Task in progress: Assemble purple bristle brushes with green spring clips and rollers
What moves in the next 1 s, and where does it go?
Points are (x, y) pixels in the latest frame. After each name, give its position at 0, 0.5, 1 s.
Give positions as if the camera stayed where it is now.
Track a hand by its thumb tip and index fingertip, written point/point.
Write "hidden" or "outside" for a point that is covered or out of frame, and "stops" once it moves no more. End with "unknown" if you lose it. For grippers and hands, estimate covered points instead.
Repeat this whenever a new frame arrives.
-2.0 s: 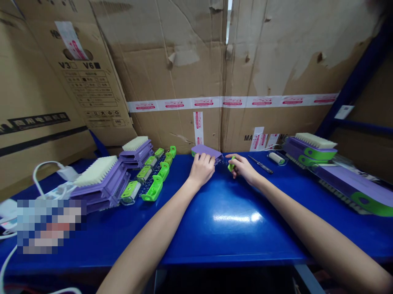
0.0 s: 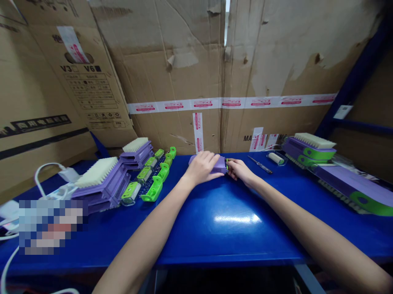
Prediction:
left hand: (224, 175)/(219, 157) (216, 173)/(210, 151) (211, 167)/(205, 152)
right hand: (226, 163)/(223, 165) (228, 162)/(225, 154) (227, 159)/(225, 150)

